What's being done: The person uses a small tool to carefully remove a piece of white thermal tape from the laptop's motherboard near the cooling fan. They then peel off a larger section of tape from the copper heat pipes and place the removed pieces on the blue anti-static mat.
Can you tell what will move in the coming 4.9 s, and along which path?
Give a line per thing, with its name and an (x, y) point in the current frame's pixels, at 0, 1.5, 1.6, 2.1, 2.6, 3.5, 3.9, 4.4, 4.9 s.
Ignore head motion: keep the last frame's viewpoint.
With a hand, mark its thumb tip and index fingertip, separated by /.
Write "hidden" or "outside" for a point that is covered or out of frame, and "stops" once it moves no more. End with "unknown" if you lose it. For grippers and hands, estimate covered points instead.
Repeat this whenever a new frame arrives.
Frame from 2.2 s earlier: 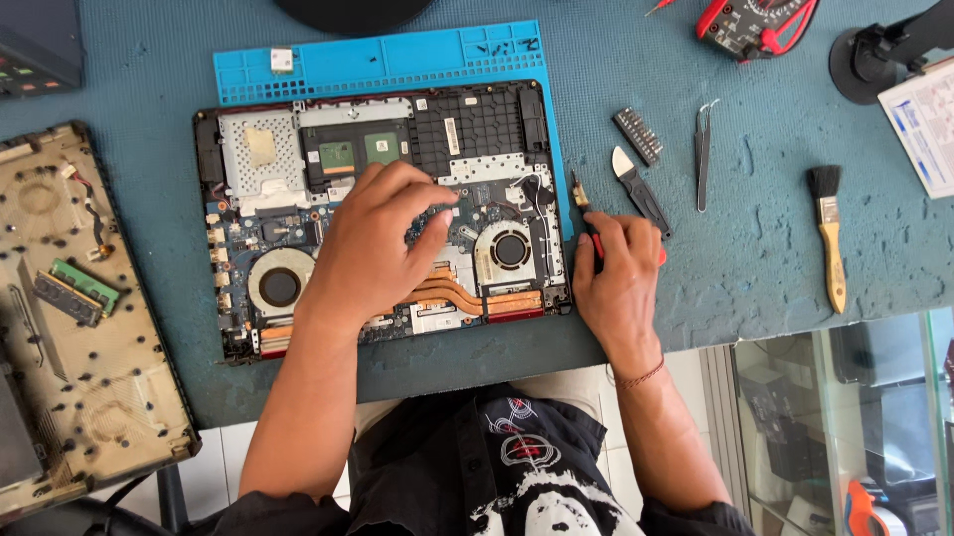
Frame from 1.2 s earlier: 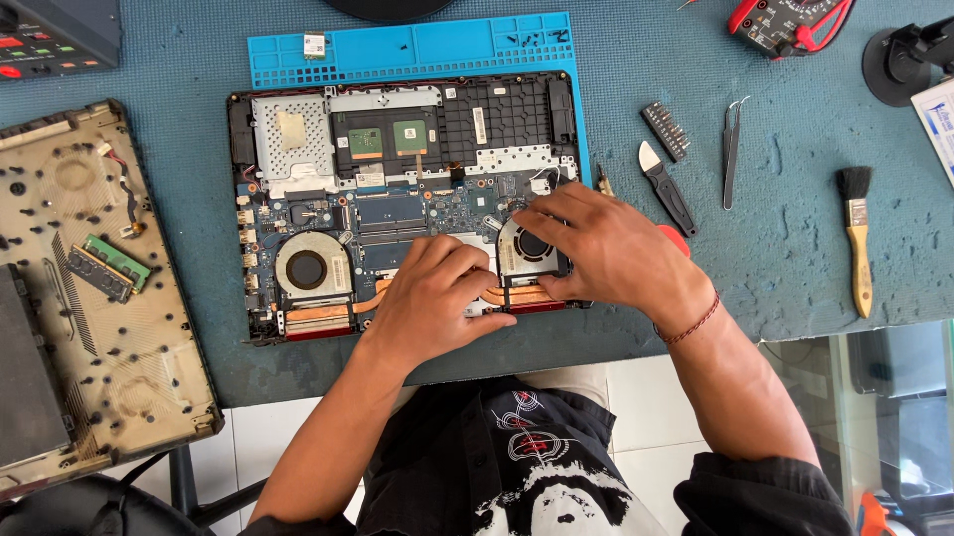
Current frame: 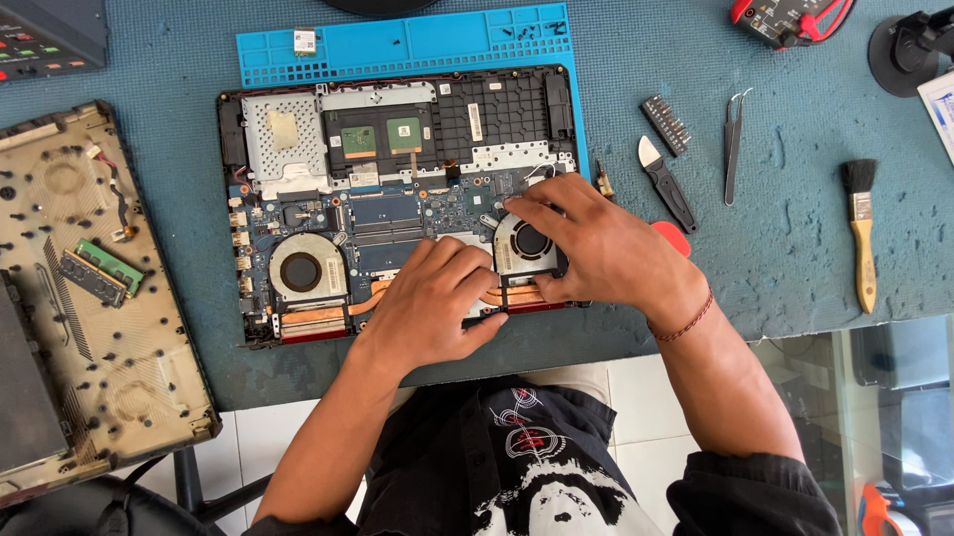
left hand: (504, 315)/(490, 289) (290, 266)/(337, 258) (295, 278)/(335, 269) (234, 318)/(266, 308) (273, 296)/(276, 303) (274, 298)/(277, 305) (282, 297)/(282, 304) (245, 292)/(253, 282) (233, 296)/(244, 264)
right hand: (545, 276)/(513, 211) (541, 274)/(523, 220) (539, 273)/(525, 218) (508, 310)/(506, 267) (505, 307)/(508, 275) (532, 258)/(536, 219) (532, 264)/(539, 221) (571, 234)/(585, 206) (563, 230)/(572, 202)

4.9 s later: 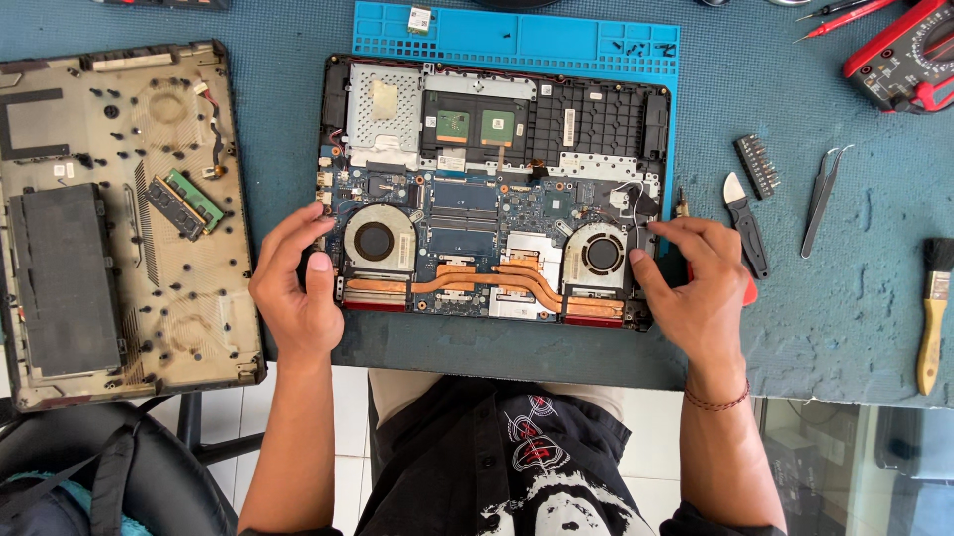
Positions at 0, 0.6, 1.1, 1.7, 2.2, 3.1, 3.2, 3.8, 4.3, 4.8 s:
black and red precision screwdriver with a brass-colored collar: (683, 213) (683, 213) (683, 213) (692, 223) (678, 218) (619, 250) (618, 248) (616, 234) (623, 208) (653, 240)
left hand: (321, 253)/(330, 224) (332, 248)/(341, 224) (322, 255)/(342, 225) (274, 280)/(335, 223) (279, 280)/(331, 228) (237, 315)/(318, 259) (244, 315)/(325, 263) (269, 307)/(339, 264) (298, 281)/(336, 260) (391, 300)/(370, 273)
right hand: (637, 251)/(653, 225) (636, 253)/(654, 225) (650, 245)/(660, 224) (681, 220)/(695, 203) (697, 215)/(705, 211) (678, 217)/(686, 212) (678, 215)/(687, 211) (677, 216)/(686, 210) (675, 216)/(687, 208) (677, 224)/(679, 214)

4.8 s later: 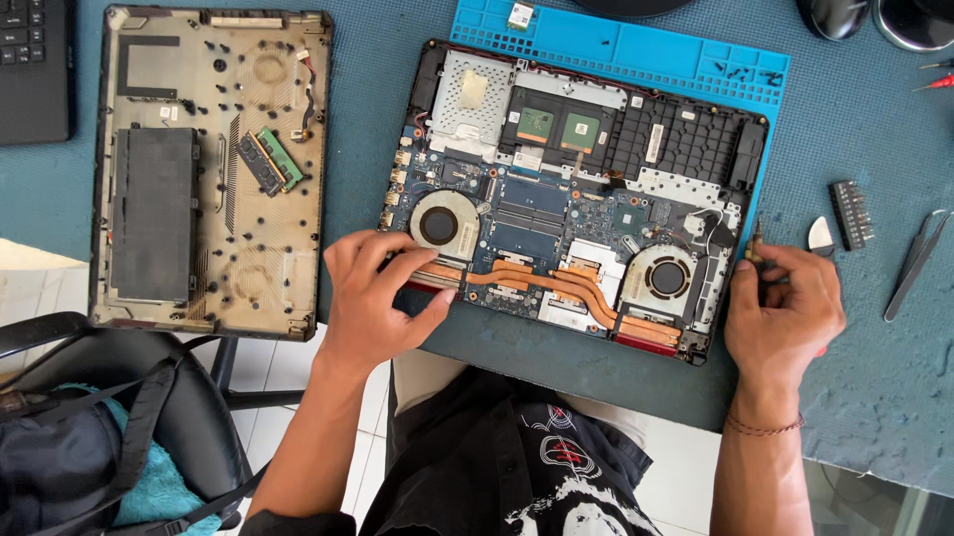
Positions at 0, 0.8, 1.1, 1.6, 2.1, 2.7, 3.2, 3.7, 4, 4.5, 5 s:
left hand: (450, 286)/(434, 256) (467, 277)/(462, 248) (489, 240)/(465, 191) (481, 240)/(462, 192) (480, 236)/(462, 191) (350, 259)/(385, 217) (335, 249)/(370, 206) (332, 246)/(367, 201) (335, 247)/(374, 201) (331, 251)/(375, 195) (329, 255)/(375, 199)
right hand: (753, 262)/(758, 252) (750, 266)/(752, 254) (761, 266)/(755, 254) (766, 267)/(755, 245) (765, 265)/(754, 246) (762, 262)/(765, 249) (757, 258)/(762, 244) (756, 258)/(743, 244) (757, 259)/(747, 246) (755, 258)/(769, 242) (761, 258)/(780, 244)

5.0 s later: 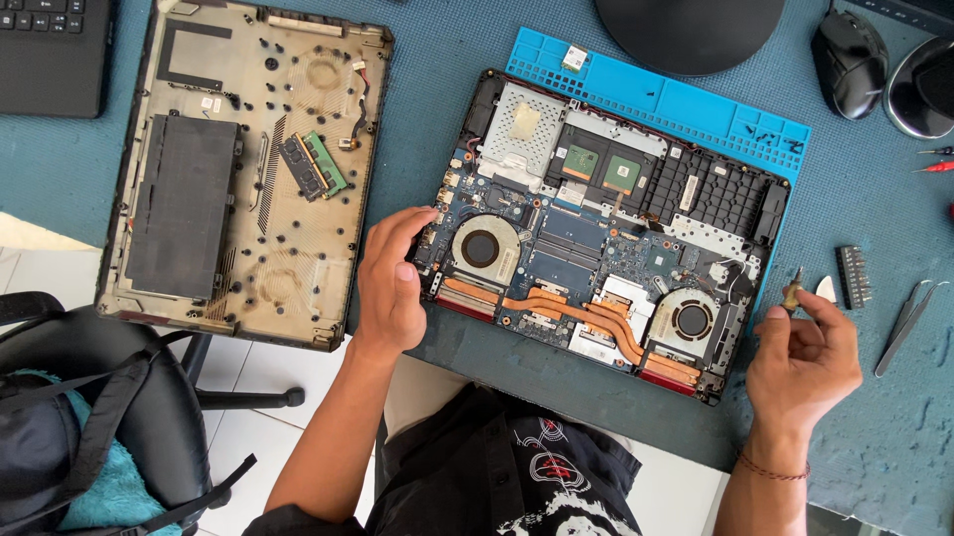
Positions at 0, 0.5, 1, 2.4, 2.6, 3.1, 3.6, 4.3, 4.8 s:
black and red precision screwdriver with a brass-colored collar: (786, 317) (785, 304) (782, 303) (784, 304) (785, 305) (788, 304) (787, 304) (788, 303) (807, 313)
left hand: (400, 270)/(434, 215) (415, 251)/(445, 227) (488, 313)/(457, 277) (486, 314)/(452, 270) (487, 314)/(454, 269) (479, 302)/(454, 270) (603, 329)/(606, 313) (592, 314)/(587, 312) (612, 310)/(618, 293)
right hand: (780, 307)/(800, 297) (784, 312)/(793, 288) (780, 307)/(784, 283) (779, 309)/(789, 282) (779, 309)/(790, 283) (779, 308)/(792, 286) (777, 306)/(791, 282) (781, 306)/(792, 282) (806, 313)/(836, 290)

